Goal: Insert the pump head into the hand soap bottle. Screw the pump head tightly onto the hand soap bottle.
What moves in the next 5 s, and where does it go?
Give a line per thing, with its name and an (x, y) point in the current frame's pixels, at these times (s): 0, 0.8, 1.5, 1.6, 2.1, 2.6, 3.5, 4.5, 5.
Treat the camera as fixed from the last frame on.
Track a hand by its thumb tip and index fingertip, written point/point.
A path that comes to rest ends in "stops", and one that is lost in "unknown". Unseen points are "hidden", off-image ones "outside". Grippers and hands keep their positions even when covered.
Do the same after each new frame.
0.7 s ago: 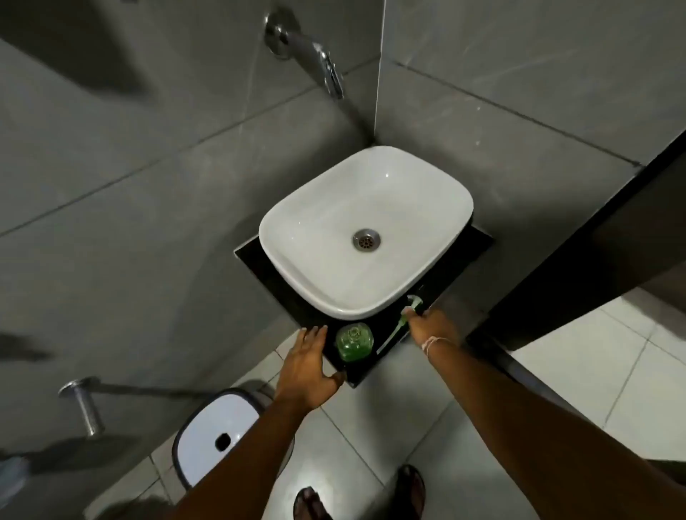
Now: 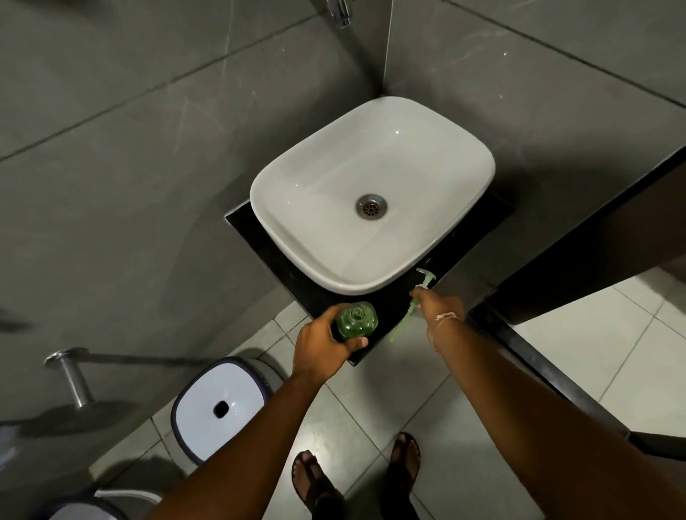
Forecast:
green and white soap pump head with tube: (420, 289) (378, 284) (355, 317) (354, 316) (355, 313) stops
left hand: (368, 345)/(349, 309) (364, 344)/(341, 296) (362, 343)/(345, 298) (363, 344)/(346, 300) (363, 344)/(347, 304) stops
right hand: (410, 291)/(418, 303) (371, 297)/(380, 284) (356, 330)/(362, 305) (353, 328)/(359, 301) (355, 329)/(358, 305) (348, 327)/(360, 313) (352, 325)/(362, 309) (351, 323)/(356, 300) (350, 324)/(365, 308)

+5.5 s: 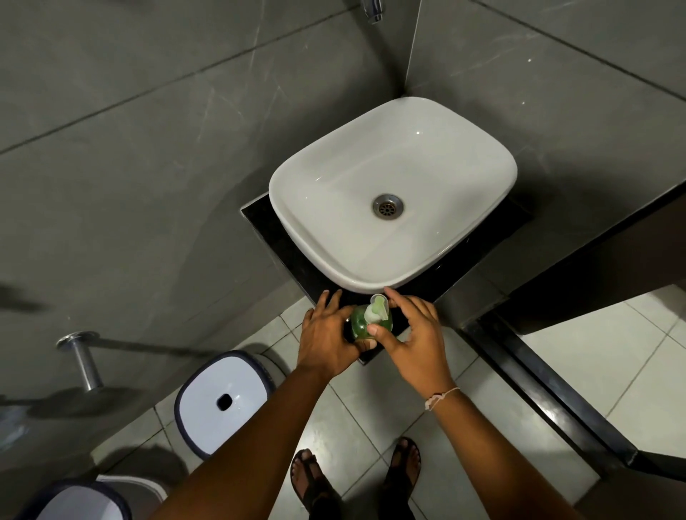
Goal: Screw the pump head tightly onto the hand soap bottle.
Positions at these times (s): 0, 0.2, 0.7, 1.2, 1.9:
right hand: (369, 326)/(383, 290) (366, 323)/(371, 297) (369, 320)/(365, 295) (369, 326)/(373, 300) (381, 306)/(374, 291)

